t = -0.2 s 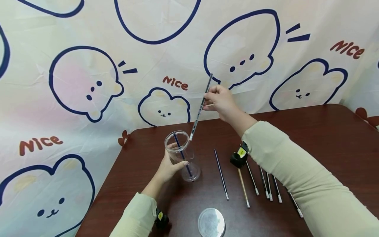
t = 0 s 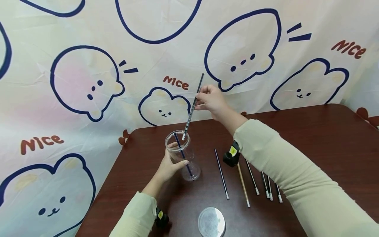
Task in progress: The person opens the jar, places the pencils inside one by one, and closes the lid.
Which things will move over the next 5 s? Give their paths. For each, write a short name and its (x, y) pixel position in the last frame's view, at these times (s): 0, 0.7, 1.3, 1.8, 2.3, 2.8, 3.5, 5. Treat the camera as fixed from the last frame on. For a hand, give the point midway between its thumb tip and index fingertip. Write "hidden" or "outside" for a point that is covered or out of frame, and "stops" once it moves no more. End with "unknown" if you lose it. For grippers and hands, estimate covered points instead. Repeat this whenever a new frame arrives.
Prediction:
dark green striped pencil: (194, 107) (174, 117) (172, 126) (176, 130) (178, 130) (180, 131) (183, 147) (184, 154)
right hand: (193, 94) (170, 108) (168, 115) (171, 118) (172, 110) (173, 106) (172, 116) (196, 123)

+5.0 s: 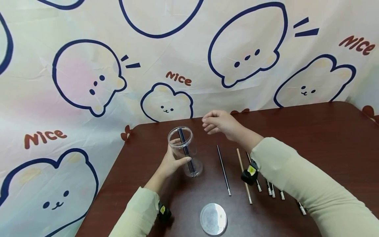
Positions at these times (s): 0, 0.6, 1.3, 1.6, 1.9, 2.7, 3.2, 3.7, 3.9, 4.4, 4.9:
blue and silver striped pencil: (292, 178) (292, 178) (292, 178) (292, 178) (292, 178) (297, 178) (296, 178) (299, 178) (299, 173) (281, 155) (256, 145)
right hand: (199, 120) (239, 131) (277, 150) (281, 157) (282, 162) (284, 164) (282, 163) (285, 161) (286, 157) (270, 140) (246, 131)

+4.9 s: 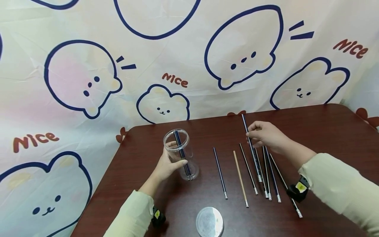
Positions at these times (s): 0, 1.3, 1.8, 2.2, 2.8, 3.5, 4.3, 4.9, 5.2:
blue and silver striped pencil: (252, 148) (196, 106) (178, 108) (171, 117) (173, 128) (176, 132) (181, 146) (182, 154) (182, 154)
right hand: (243, 133) (193, 93) (174, 96) (167, 109) (168, 115) (168, 109) (170, 119) (175, 123) (178, 122)

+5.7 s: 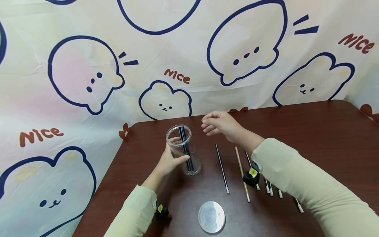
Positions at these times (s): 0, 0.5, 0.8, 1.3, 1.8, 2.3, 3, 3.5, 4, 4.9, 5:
black and gold striped pencil: (296, 199) (296, 199) (296, 199) (296, 199) (296, 199) (296, 199) (293, 180) (297, 181) (302, 182) (276, 179) (270, 176)
right hand: (199, 121) (223, 125) (237, 128) (257, 137) (272, 148) (276, 159) (277, 161) (275, 160) (277, 158) (255, 143) (251, 141)

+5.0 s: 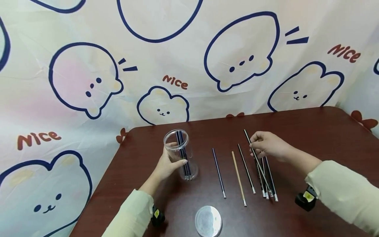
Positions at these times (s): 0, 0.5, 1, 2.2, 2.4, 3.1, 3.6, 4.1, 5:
black and gold striped pencil: (258, 163) (234, 149) (214, 135) (177, 110) (174, 116) (173, 130) (173, 131) (175, 135) (181, 149)
right hand: (247, 144) (228, 132) (208, 117) (176, 94) (171, 101) (169, 116) (168, 111) (166, 111) (171, 122)

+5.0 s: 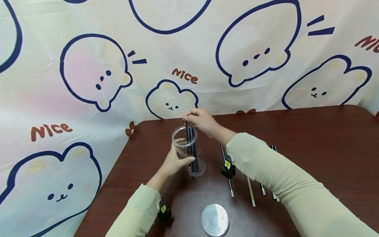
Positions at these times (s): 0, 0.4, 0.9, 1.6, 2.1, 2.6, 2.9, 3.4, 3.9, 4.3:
right hand: (180, 118) (185, 119) (192, 119) (212, 124) (230, 129) (243, 133) (250, 135) (263, 137) (274, 143) (275, 150)

